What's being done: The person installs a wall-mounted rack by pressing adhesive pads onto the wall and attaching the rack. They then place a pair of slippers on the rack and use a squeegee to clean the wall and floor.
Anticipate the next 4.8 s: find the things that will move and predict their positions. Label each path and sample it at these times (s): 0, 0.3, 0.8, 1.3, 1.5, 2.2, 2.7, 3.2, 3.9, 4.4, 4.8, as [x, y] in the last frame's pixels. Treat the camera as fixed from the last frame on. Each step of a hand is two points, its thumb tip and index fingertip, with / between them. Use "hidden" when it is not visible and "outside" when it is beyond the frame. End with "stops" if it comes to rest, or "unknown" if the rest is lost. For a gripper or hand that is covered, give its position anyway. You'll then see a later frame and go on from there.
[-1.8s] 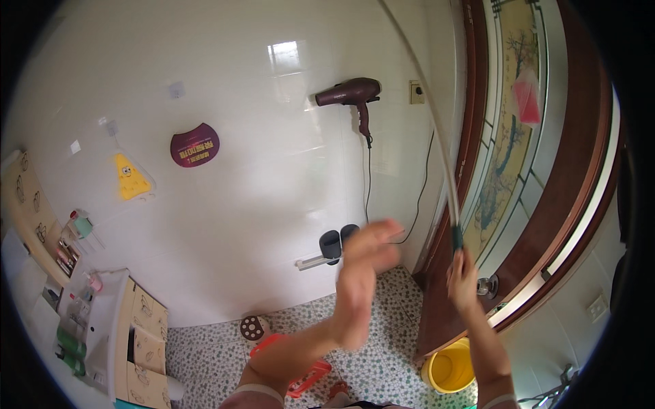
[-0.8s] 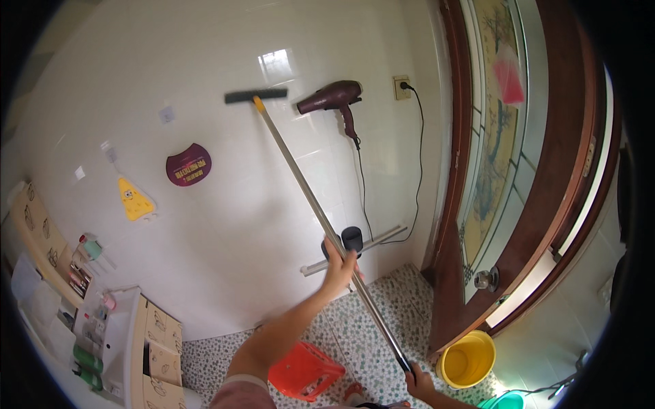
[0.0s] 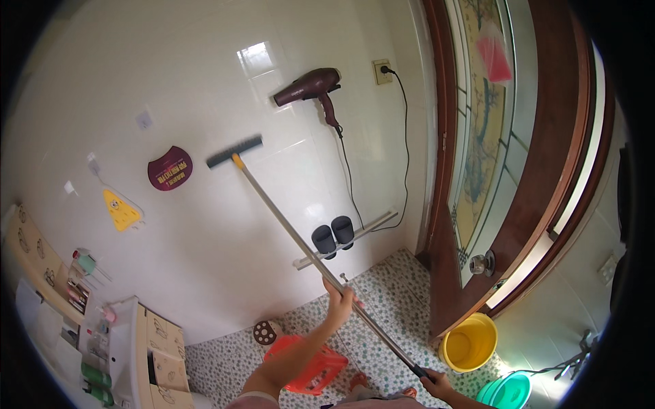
long-handled squeegee brush: [317, 263] [325, 263] [329, 260] [348, 255] [358, 263] [362, 288] [352, 255] [389, 299] [417, 223] [419, 236] [416, 272]
left hand: [349, 288]/[324, 271] [355, 291]/[331, 275] [353, 280]/[331, 263] [371, 279]/[352, 261] [381, 285]/[360, 268] [383, 307]/[361, 294] [376, 277]/[354, 261] [419, 337]/[399, 321] [421, 230]/[402, 212] [426, 243]/[419, 231] [421, 274]/[416, 276]
right hand: [421, 379]/[419, 373] [419, 385]/[419, 384] [421, 381]/[422, 379] [426, 389]/[423, 388] [429, 390]/[427, 389] [432, 398]/[433, 395] [430, 387]/[430, 384] outside [442, 352]/[432, 357] [442, 358]/[441, 366] [434, 370]/[432, 377]

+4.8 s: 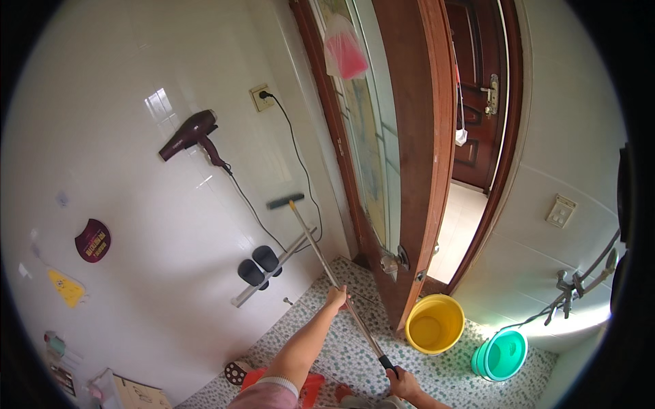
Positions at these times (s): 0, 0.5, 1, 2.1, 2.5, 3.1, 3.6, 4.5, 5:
long-handled squeegee brush: [336, 284] [333, 260] [334, 299] [311, 307] [245, 286] [256, 305] [280, 358] [289, 351] [286, 352]
left hand: [344, 283]/[341, 286] [344, 264]/[341, 267] [343, 302]/[336, 303] [357, 349]/[353, 348] [276, 316]/[274, 313] [288, 331]/[285, 326] [295, 360]/[295, 362] [307, 374]/[310, 372] [304, 355]/[308, 359]
right hand: [387, 370]/[390, 376] [390, 359]/[392, 365] [382, 372]/[377, 381] [429, 403]/[428, 399] [372, 380]/[376, 386] [391, 387]/[399, 387] [375, 397]/[388, 397] [345, 387]/[357, 391] [336, 402]/[347, 398]

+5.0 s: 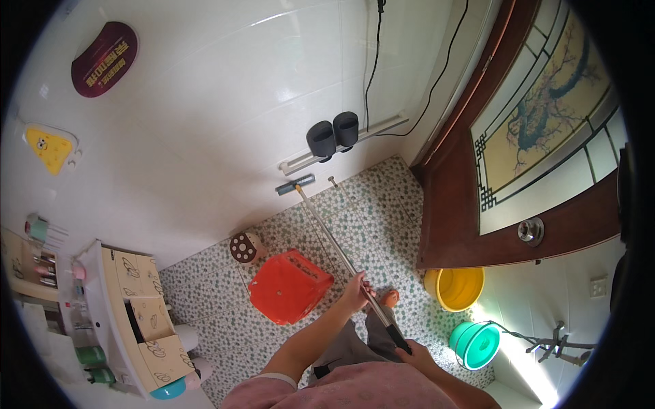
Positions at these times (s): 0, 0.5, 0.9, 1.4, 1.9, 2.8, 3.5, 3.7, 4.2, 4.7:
long-handled squeegee brush: [348, 264] [385, 253] [381, 244] [357, 233] [352, 235] [355, 254] [355, 236] [341, 248] [319, 244] [327, 240]
left hand: [362, 271]/[364, 277] [400, 270]/[399, 276] [401, 262]/[399, 269] [370, 246]/[368, 251] [369, 253]/[369, 258] [383, 283]/[381, 285] [373, 256]/[372, 259] [363, 271]/[361, 273] [337, 260]/[338, 261] [341, 259]/[341, 261]
right hand: [396, 351]/[402, 346] [439, 348]/[440, 343] [441, 333]/[444, 330] [400, 301]/[401, 301] [391, 304]/[393, 308] [407, 330]/[411, 329] [397, 301]/[401, 302] [393, 314]/[395, 313] [372, 299]/[374, 298] [373, 299]/[373, 301]

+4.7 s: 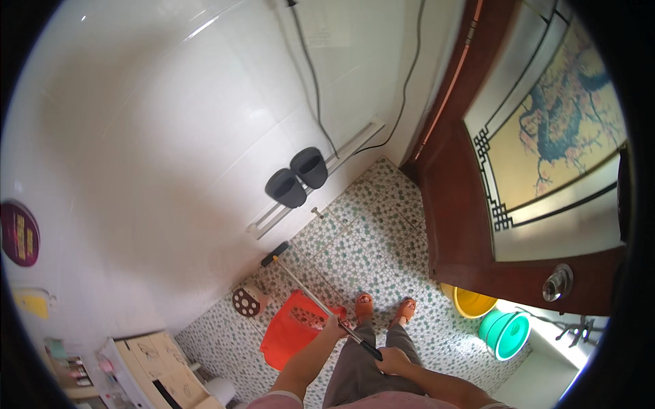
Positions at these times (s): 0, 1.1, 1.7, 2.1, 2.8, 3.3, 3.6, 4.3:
long-handled squeegee brush: [321, 305] [362, 303] [354, 294] [351, 298] [355, 308] [354, 310] [358, 296] [405, 281]
left hand: [342, 314]/[343, 319] [361, 300]/[362, 304] [361, 303]/[362, 306] [362, 308]/[362, 314] [371, 320]/[368, 327] [366, 320]/[362, 326] [364, 305]/[363, 309] [417, 299]/[413, 305]
right hand: [381, 363]/[383, 362] [418, 379]/[427, 379] [391, 353]/[400, 355] [393, 361]/[401, 364] [405, 377]/[414, 379] [398, 381]/[407, 382] [394, 360]/[402, 363] [439, 367]/[445, 368]

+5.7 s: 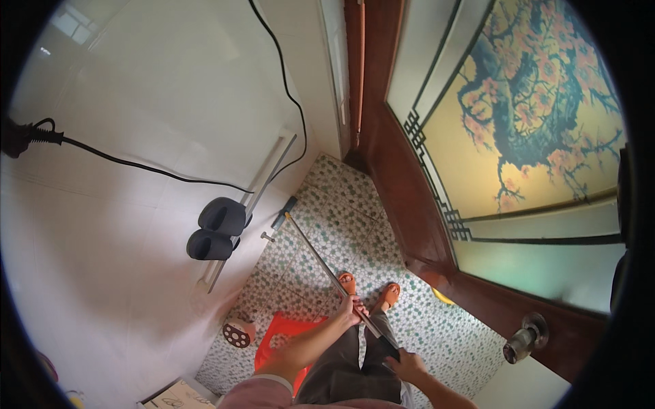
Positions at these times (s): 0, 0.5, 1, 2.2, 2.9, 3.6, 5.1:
long-handled squeegee brush: [339, 284] [341, 275] [349, 264] [364, 229] [358, 268] [358, 297] [345, 298]
left hand: [361, 298]/[356, 304] [364, 291]/[357, 296] [368, 278]/[360, 282] [373, 236]/[369, 242] [376, 281]/[373, 288] [391, 308]/[385, 318] [369, 308]/[362, 315]
right hand: [390, 362]/[402, 362] [393, 358]/[401, 351] [394, 350]/[399, 344] [408, 302]/[412, 297] [408, 351]/[416, 347] [438, 378]/[449, 379] [416, 374]/[422, 373]

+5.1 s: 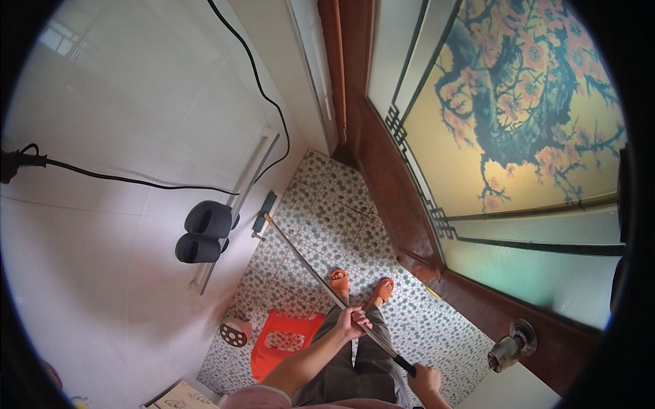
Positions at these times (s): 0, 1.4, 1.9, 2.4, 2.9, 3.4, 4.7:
long-handled squeegee brush: [334, 297] [342, 274] [340, 286] [344, 257] [346, 241] [349, 242] [335, 280]
left hand: [359, 306]/[352, 313] [369, 295]/[360, 304] [360, 294]/[349, 306] [356, 262]/[351, 268] [355, 244]/[350, 250] [354, 242]/[351, 248] [345, 279]/[341, 284]
right hand: [408, 372]/[414, 371] [402, 374]/[411, 375] [412, 387]/[416, 375] [393, 340]/[405, 346] [388, 329]/[400, 335] [393, 328]/[403, 334] [391, 351]/[404, 354]

